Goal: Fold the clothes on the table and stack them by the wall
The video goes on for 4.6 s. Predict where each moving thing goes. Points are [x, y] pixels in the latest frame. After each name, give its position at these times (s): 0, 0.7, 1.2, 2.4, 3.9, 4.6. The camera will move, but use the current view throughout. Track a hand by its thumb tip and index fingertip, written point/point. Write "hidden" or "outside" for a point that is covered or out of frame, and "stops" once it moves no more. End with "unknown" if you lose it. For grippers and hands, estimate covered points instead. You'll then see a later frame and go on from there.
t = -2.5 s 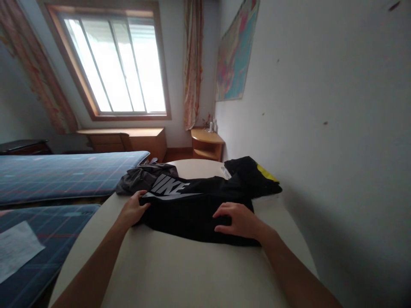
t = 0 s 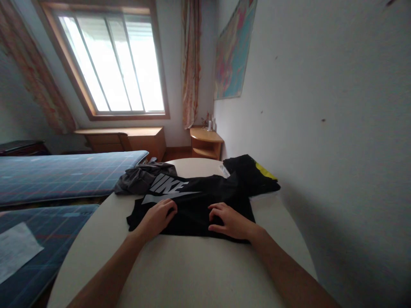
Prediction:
black Nike T-shirt: [195, 207] [195, 208] [195, 222] [196, 257] [178, 253] [181, 251]
left hand: [174, 211]/[177, 212] [176, 221]/[181, 220] [180, 224]/[186, 216] [182, 218]/[183, 204] [178, 215]/[172, 199] [187, 210]/[193, 195]
right hand: [210, 230]/[211, 223] [213, 237]/[210, 221] [212, 228]/[207, 213] [222, 234]/[214, 213] [218, 196]/[215, 192] [220, 202]/[221, 193]

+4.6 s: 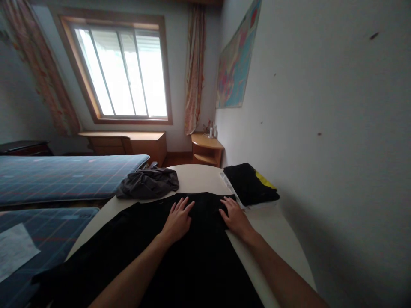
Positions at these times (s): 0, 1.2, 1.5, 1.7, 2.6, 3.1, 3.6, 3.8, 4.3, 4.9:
left hand: [187, 217]/[193, 202] [195, 224]/[197, 211] [195, 224]/[195, 210] [188, 213]/[189, 199] [186, 211]/[190, 200] [195, 222]/[196, 209] [196, 220]/[196, 208] [200, 219]/[200, 206] [211, 213]/[211, 202] [200, 198]/[200, 192]
right hand: [220, 209]/[221, 200] [225, 214]/[222, 207] [226, 210]/[218, 196] [214, 219]/[203, 205] [218, 242]/[209, 215] [221, 232]/[217, 232] [212, 226]/[211, 216] [208, 227]/[208, 215] [226, 216]/[230, 221] [214, 234]/[208, 219]

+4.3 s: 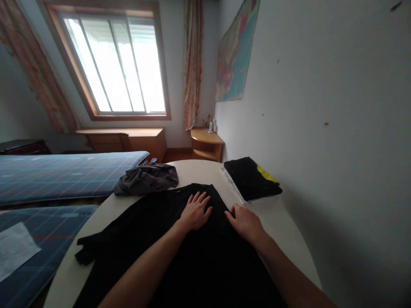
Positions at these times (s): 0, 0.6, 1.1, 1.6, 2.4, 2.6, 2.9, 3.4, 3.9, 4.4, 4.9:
black Nike T-shirt: [186, 255] [181, 253] [177, 252] [172, 250] [184, 254] [188, 254] [190, 254] [194, 241] [195, 235] [199, 231] [203, 232]
left hand: [212, 208]/[211, 197] [200, 194]/[199, 188] [191, 195]/[191, 188] [184, 198]/[186, 192] [178, 193]/[180, 191] [168, 195]/[168, 191] [168, 193]/[167, 192] [170, 179]/[171, 172] [154, 170]/[157, 169] [190, 200]/[185, 190] [202, 205]/[199, 194]
right hand: [227, 212]/[231, 216] [215, 230]/[208, 215] [209, 234]/[209, 225] [196, 241]/[188, 238] [202, 252]/[203, 224] unknown

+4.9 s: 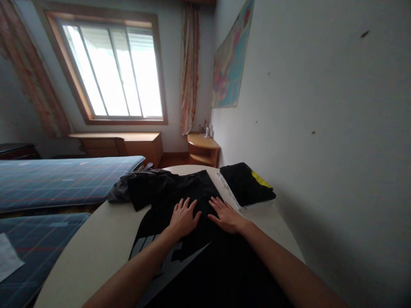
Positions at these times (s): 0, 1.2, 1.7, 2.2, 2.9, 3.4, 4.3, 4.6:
black Nike T-shirt: [199, 240] [194, 241] [194, 242] [190, 240] [187, 238] [190, 240] [194, 250] [193, 248]
left hand: [198, 212]/[195, 200] [197, 218]/[210, 205] [202, 214]/[206, 207] [189, 207]/[194, 201] [185, 204]/[188, 197] [194, 214]/[198, 204] [220, 256]/[226, 236] [217, 251]/[220, 231]
right hand: [208, 216]/[209, 202] [249, 289]/[228, 250] [240, 299]/[238, 289] outside/[246, 270] [268, 282]/[253, 271] [229, 264]/[216, 248] [213, 209]/[211, 199] [205, 200]/[210, 193]

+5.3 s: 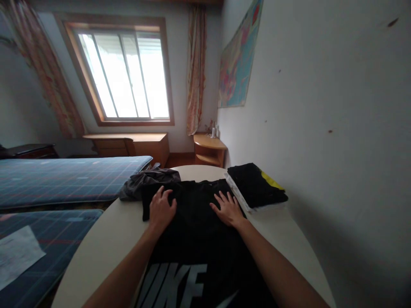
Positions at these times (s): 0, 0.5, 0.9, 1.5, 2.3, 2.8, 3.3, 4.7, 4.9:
black Nike T-shirt: [199, 248] [200, 249] [201, 249] [204, 249] [202, 248] [201, 245] [201, 244] [213, 244] [214, 244]
left hand: [172, 199]/[171, 192] [151, 203]/[143, 199] [156, 195]/[157, 185] [185, 219]/[196, 207] [162, 214]/[165, 212] [166, 209]/[166, 212] [165, 208]/[167, 209] [194, 229]/[196, 212] [201, 238]/[203, 219]

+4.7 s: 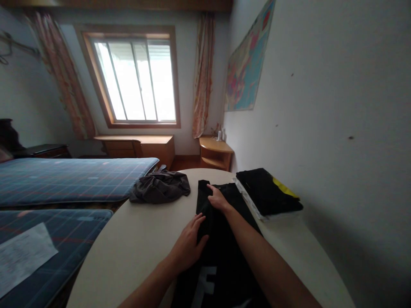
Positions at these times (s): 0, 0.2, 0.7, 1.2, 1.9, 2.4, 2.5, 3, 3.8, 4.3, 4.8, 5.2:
black Nike T-shirt: [223, 252] [224, 252] [225, 254] [221, 246] [219, 240] [219, 241] [220, 242] [221, 243] [224, 244] [227, 246] stops
left hand: [204, 236]/[206, 217] [212, 246]/[213, 226] [214, 249]/[215, 231] [205, 245]/[204, 226] [196, 238]/[194, 220] [185, 232]/[184, 233] [186, 227]/[185, 231] [199, 225]/[196, 228] [210, 271]/[214, 279] [222, 274]/[229, 281] [224, 298]/[242, 275] [228, 284]/[235, 289]
right hand: [211, 197]/[207, 183] [212, 198]/[209, 185] [204, 207]/[205, 199] [203, 193]/[202, 190] [202, 202]/[204, 194] [199, 234]/[199, 221] [194, 254]/[196, 228] [213, 282]/[202, 268] [236, 234]/[223, 228] [227, 234]/[221, 228] [233, 234]/[222, 228] [236, 241]/[229, 246]

